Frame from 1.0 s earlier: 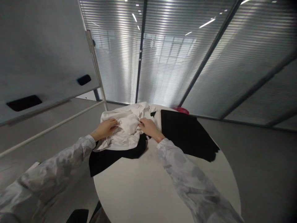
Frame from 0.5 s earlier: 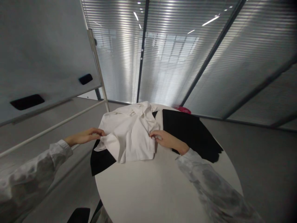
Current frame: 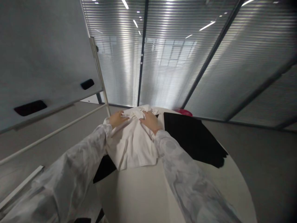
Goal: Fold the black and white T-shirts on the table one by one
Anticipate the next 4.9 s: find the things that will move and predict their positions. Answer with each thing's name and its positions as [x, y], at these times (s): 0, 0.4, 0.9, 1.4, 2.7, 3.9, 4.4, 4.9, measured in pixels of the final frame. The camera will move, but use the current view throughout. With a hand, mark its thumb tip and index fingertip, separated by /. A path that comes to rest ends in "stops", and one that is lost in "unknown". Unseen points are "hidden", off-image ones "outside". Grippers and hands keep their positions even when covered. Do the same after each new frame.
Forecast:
white T-shirt: [133, 138] [134, 135] [141, 135] stops
black Nike T-shirt: [196, 141] [196, 141] [196, 141] [197, 143] [169, 150] [166, 146] [177, 140] [177, 145]
left hand: [128, 118]/[124, 114] [118, 111]/[118, 113] [129, 128]/[128, 126] [160, 149]/[160, 145] [149, 129]/[147, 127] [147, 130]/[147, 134] [153, 131]/[151, 132] [166, 154]/[161, 131]
right hand: [142, 119]/[143, 113] [156, 111]/[155, 112] [171, 132]/[172, 127] [184, 139]/[184, 140] [180, 146]/[177, 145] [171, 161]/[169, 148] [196, 141]/[191, 140] [189, 140]/[183, 139]

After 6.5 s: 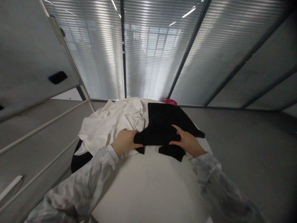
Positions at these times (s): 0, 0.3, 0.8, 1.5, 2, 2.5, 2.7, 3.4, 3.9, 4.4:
black Nike T-shirt: [160, 138] [160, 143] [139, 103] [112, 125] [111, 123] [109, 124] [113, 124] [117, 129] [114, 127] [114, 127]
black T-shirt with pink lettering: [172, 118] [172, 118] [172, 118] [172, 118] [172, 118] [172, 118] [172, 118] [172, 118] [172, 122] [164, 127]
left hand: [142, 145]/[139, 137] [146, 147]/[147, 146] [88, 64]/[88, 69] [113, 119]/[107, 118] [98, 117]/[93, 121] [96, 121]/[91, 121] [106, 138]/[108, 134] [94, 148]/[89, 150] [149, 130]/[148, 113] [147, 106]/[146, 111]
right hand: [169, 140]/[171, 128] [172, 146]/[171, 144] unknown

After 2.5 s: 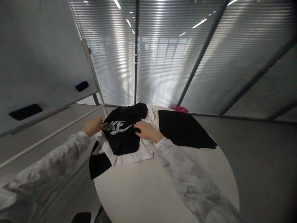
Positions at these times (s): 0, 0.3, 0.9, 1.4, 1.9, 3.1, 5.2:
black Nike T-shirt: [124, 129] [129, 129] [131, 134] [131, 131] stops
black T-shirt with pink lettering: [184, 129] [184, 129] [184, 129] [185, 130] [176, 135] [169, 139] [154, 142]
left hand: [112, 125]/[108, 125] [121, 142]/[122, 137] [110, 149]/[105, 151] [163, 136]/[161, 121] [160, 114]/[159, 118] [146, 127]/[146, 126] [142, 133]/[140, 129]
right hand: [137, 132]/[134, 130] [155, 130]/[156, 132] [184, 129]/[185, 129] [192, 104]/[194, 107] [177, 119]/[178, 121] [173, 134]/[175, 128] [155, 132]/[155, 128]

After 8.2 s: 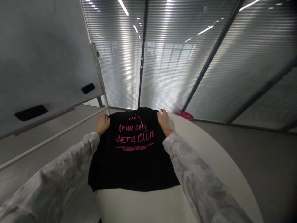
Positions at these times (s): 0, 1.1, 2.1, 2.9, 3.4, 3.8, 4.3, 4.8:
black T-shirt with pink lettering: [134, 149] [136, 148] [136, 145] [136, 140] [135, 141] [135, 133] [133, 136] [133, 136]
left hand: [114, 117]/[112, 116] [129, 156]/[132, 137] [134, 166]/[138, 152] [133, 144]/[134, 140] [134, 164]/[136, 163] [130, 133]/[129, 136] [132, 154]/[139, 146] [166, 185]/[172, 174]
right hand: [159, 113]/[160, 109] [152, 133]/[153, 123] [164, 169]/[163, 162] [160, 133]/[159, 130] [157, 150]/[156, 149] [161, 131]/[162, 129] [169, 157]/[165, 145] [183, 176]/[181, 160]

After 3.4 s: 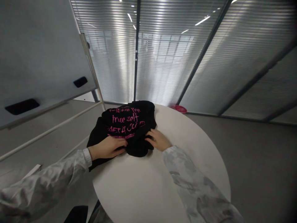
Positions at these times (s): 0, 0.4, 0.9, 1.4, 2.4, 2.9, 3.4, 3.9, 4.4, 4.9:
black T-shirt with pink lettering: [126, 129] [126, 123] [124, 125] stops
left hand: [125, 150]/[127, 149] [121, 122]/[121, 126] [124, 142]/[130, 134] [153, 165]/[158, 156] [153, 161]/[156, 148] [153, 167]/[158, 160] [154, 166]/[156, 151] [149, 178]/[153, 156] [149, 175]/[153, 153] [149, 175]/[153, 154]
right hand: [147, 138]/[146, 137] [151, 120]/[152, 119] [158, 144]/[154, 134] [169, 158]/[167, 145] [168, 158]/[167, 146] [168, 161]/[168, 147] [167, 161]/[167, 147] [166, 170]/[167, 151] stops

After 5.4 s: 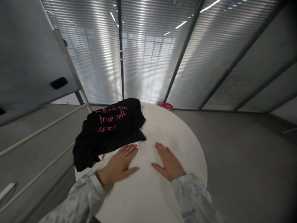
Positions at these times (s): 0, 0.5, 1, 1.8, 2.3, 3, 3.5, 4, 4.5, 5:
white T-shirt: [108, 155] [108, 155] [108, 155] [134, 143] [139, 139] stops
black Nike T-shirt: [128, 139] [128, 139] [128, 139] [133, 136] [137, 132] [134, 134] stops
plain black T-shirt: [86, 164] [86, 164] [86, 164] [88, 159] [95, 155] [98, 159] stops
left hand: [137, 170]/[140, 149] [137, 171]/[140, 149] [138, 170]/[139, 148] [129, 141]/[127, 130] [134, 138]/[132, 128] [140, 175]/[145, 153] [140, 172]/[142, 148] stops

